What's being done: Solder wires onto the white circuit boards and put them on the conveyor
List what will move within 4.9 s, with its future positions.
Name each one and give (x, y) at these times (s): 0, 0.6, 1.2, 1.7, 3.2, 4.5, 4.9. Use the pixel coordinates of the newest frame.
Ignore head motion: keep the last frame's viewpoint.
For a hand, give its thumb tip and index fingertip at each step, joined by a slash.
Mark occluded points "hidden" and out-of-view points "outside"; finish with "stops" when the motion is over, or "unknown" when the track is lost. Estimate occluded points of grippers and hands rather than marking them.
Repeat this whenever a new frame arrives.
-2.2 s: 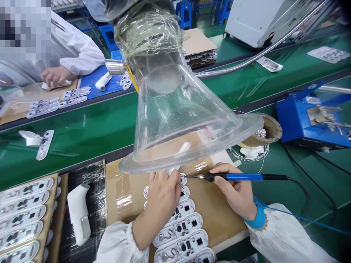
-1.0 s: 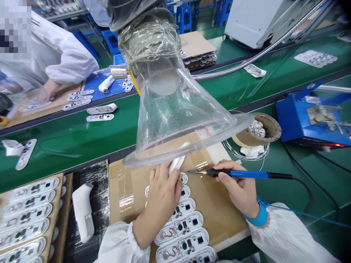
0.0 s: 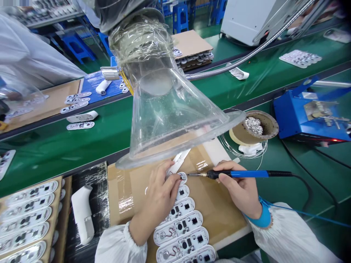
blue soldering iron: (241, 174) (234, 174) (231, 173) (238, 173) (233, 175) stops

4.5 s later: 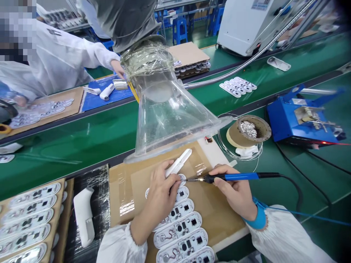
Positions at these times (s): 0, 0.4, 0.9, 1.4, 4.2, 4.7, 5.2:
blue soldering iron: (233, 177) (230, 177) (231, 177) (234, 174) hidden hidden (255, 172)
white plastic handle housing: (179, 163) (180, 162) (180, 162) (178, 163) (6, 170) stops
white oval circuit board: (166, 186) (167, 187) (166, 188) (164, 189) (35, 165) stops
left hand: (176, 180)/(181, 182) (178, 180)/(181, 183) (178, 180)/(181, 184) (169, 185)/(180, 185) unknown
right hand: (214, 177)/(211, 177) (213, 178)/(209, 178) (214, 177)/(211, 177) (223, 172)/(220, 171) unknown

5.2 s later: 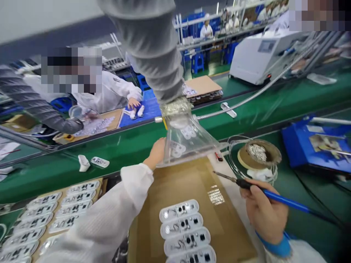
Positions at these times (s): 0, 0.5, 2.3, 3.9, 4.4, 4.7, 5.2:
blue soldering iron: (263, 192) (265, 194) (252, 188) hidden (256, 190) stops
white oval circuit board: (174, 149) (182, 185) (178, 187) stops
pair of white oval circuit boards: hidden (182, 135) (156, 139) (176, 171) stops
white plastic handle housing: (229, 110) (229, 110) hidden hidden (151, 149) (141, 186) (147, 199)
left hand: (176, 146)/(173, 143) (173, 188)/(175, 192) (157, 140)/(154, 137) unknown
right hand: (251, 186)/(247, 183) (252, 186)/(248, 183) (241, 185)/(241, 183) unknown

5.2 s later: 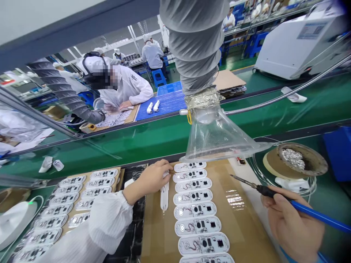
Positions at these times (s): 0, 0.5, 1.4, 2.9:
blue soldering iron: (291, 203) (253, 193) (254, 190) (241, 162)
white plastic handle housing: (165, 193) (205, 187) (221, 196) (203, 148)
left hand: (167, 174)/(173, 173) (185, 175)/(187, 179) (211, 200)/(216, 207) (200, 159)/(204, 158)
right hand: (272, 194)/(272, 191) (237, 185)/(231, 173) (232, 184)/(232, 173) (228, 158)/(227, 159)

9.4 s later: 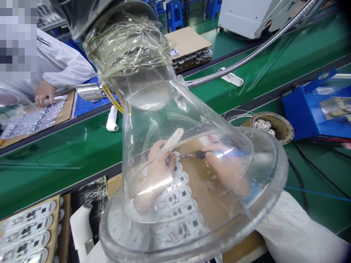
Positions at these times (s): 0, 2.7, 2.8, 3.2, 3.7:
blue soldering iron: (219, 154) (248, 151) (249, 151) (258, 150) (257, 154)
white plastic handle housing: (231, 77) (179, 95) (178, 95) (173, 113) (157, 167)
right hand: (205, 151)/(203, 154) (225, 143)/(219, 141) (225, 142)/(219, 141) (230, 142)/(225, 140) (231, 146)/(227, 144)

